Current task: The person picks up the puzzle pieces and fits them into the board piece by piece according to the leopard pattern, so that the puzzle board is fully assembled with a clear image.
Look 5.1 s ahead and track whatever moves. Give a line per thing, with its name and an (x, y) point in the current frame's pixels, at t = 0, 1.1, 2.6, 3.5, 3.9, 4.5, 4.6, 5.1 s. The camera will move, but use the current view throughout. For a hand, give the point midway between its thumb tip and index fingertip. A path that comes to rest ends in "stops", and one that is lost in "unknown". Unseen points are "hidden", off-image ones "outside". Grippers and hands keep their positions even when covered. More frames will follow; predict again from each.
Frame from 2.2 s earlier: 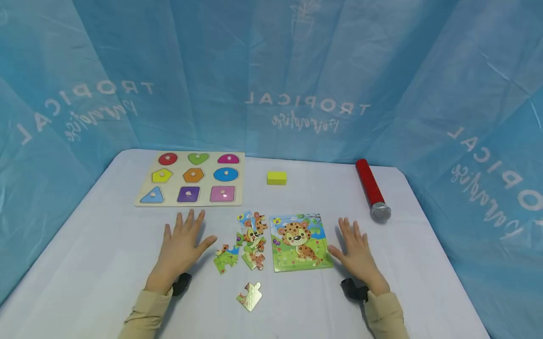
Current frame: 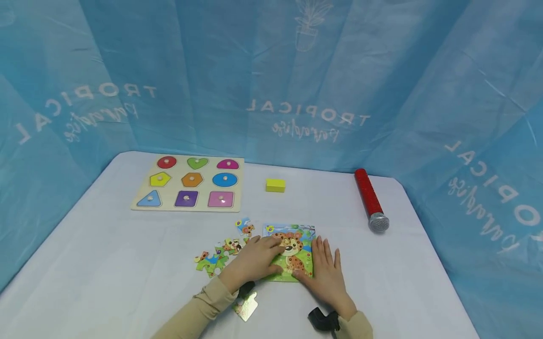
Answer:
blue sky corner jigsaw piece: (245, 226) (245, 227) (275, 233) stops
left hand: (277, 256) (235, 225) (286, 256) (278, 248) (276, 245) (275, 245) (277, 244) (285, 247)

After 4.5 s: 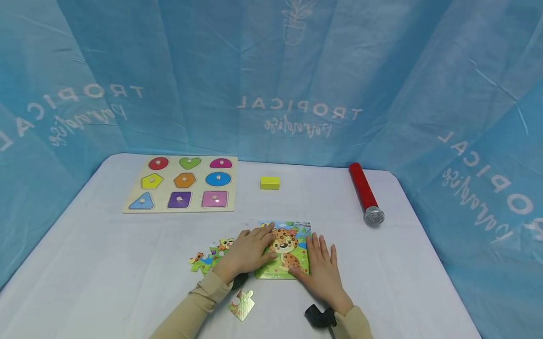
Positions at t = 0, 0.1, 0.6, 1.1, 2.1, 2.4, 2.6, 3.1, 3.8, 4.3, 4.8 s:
leopard face jigsaw piece: (227, 245) (227, 245) (227, 245) (227, 245) (230, 245) (230, 245) (234, 245) (235, 242) (232, 242) (233, 242) (287, 242)
left hand: (271, 243) (272, 243) (280, 245) (277, 242) (250, 236) (230, 244) (234, 243) (233, 237) (227, 241) (232, 242) (280, 251)

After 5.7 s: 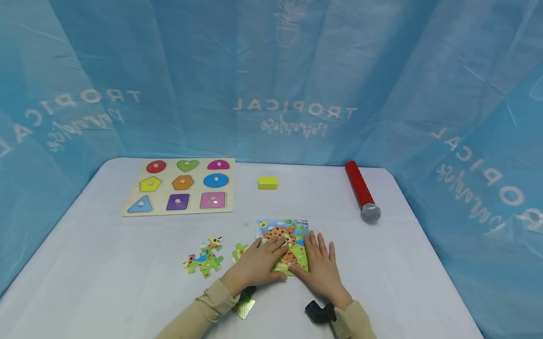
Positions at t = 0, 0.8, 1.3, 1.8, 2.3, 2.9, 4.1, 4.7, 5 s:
leopard cheek jigsaw piece: (214, 243) (214, 243) (218, 241) (215, 242) (213, 236) (221, 236) (239, 237) (268, 241) (270, 243)
left hand: (282, 259) (277, 254) (218, 242) (209, 239) (204, 237) (218, 236) (237, 234) (265, 236) (266, 237)

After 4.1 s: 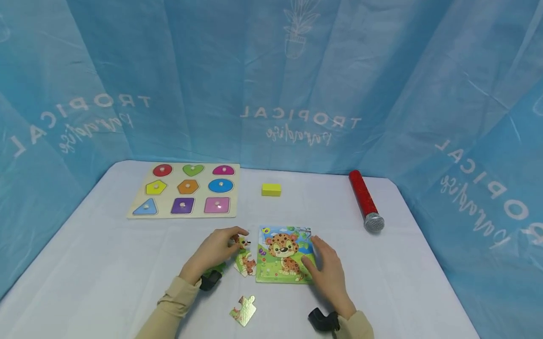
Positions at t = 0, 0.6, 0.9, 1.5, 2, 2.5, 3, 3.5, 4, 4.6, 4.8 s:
leopard cheek jigsaw piece: (242, 242) (271, 247) (272, 249) (271, 252) (268, 252) stops
blue, green and orange jigsaw piece: (196, 265) (196, 265) (196, 265) (196, 265) (196, 265) (196, 265) (195, 265) (194, 264) (196, 262) (255, 254) (280, 249)
left hand: (240, 239) (268, 241) (269, 243) (270, 255) (273, 267) (271, 265) (231, 253) (193, 264) (195, 261) (253, 260) (271, 258)

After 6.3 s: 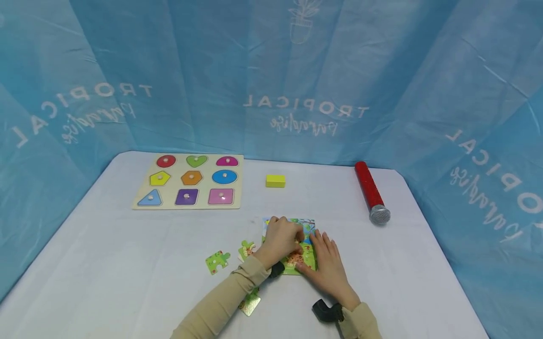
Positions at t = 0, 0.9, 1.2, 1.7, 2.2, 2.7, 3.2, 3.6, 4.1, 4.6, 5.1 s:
green grass jigsaw piece: (217, 261) (217, 261) (217, 261) (217, 261) (217, 261) (217, 261) (264, 255) (273, 254) (271, 262) stops
left hand: (297, 245) (285, 243) (285, 251) (285, 251) (242, 239) (212, 259) (259, 255) (270, 248) (269, 260) (257, 258) (240, 240)

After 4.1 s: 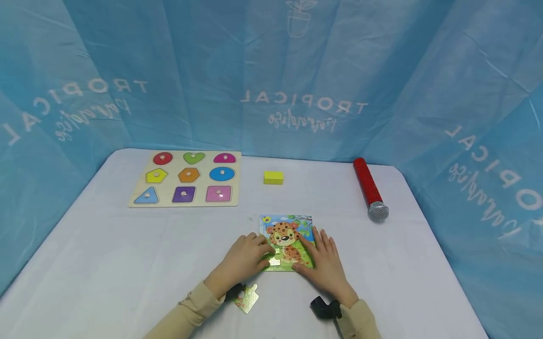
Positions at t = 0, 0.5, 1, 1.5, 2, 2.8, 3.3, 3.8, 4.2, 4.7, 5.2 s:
leopard body jigsaw piece: hidden (251, 249) (244, 238) (279, 248) (287, 254) (286, 259) (288, 258) (288, 258) (288, 258) (288, 258) hidden
glossy green corner jigsaw piece: (247, 299) (247, 299) (247, 299) (247, 299) (247, 299) (247, 299) (247, 299) (249, 298) (262, 271) (289, 250) (299, 253)
left hand: (267, 257) (255, 256) (238, 238) (274, 248) (280, 260) (287, 271) (251, 260) (244, 295) (260, 273) (280, 248) (282, 259)

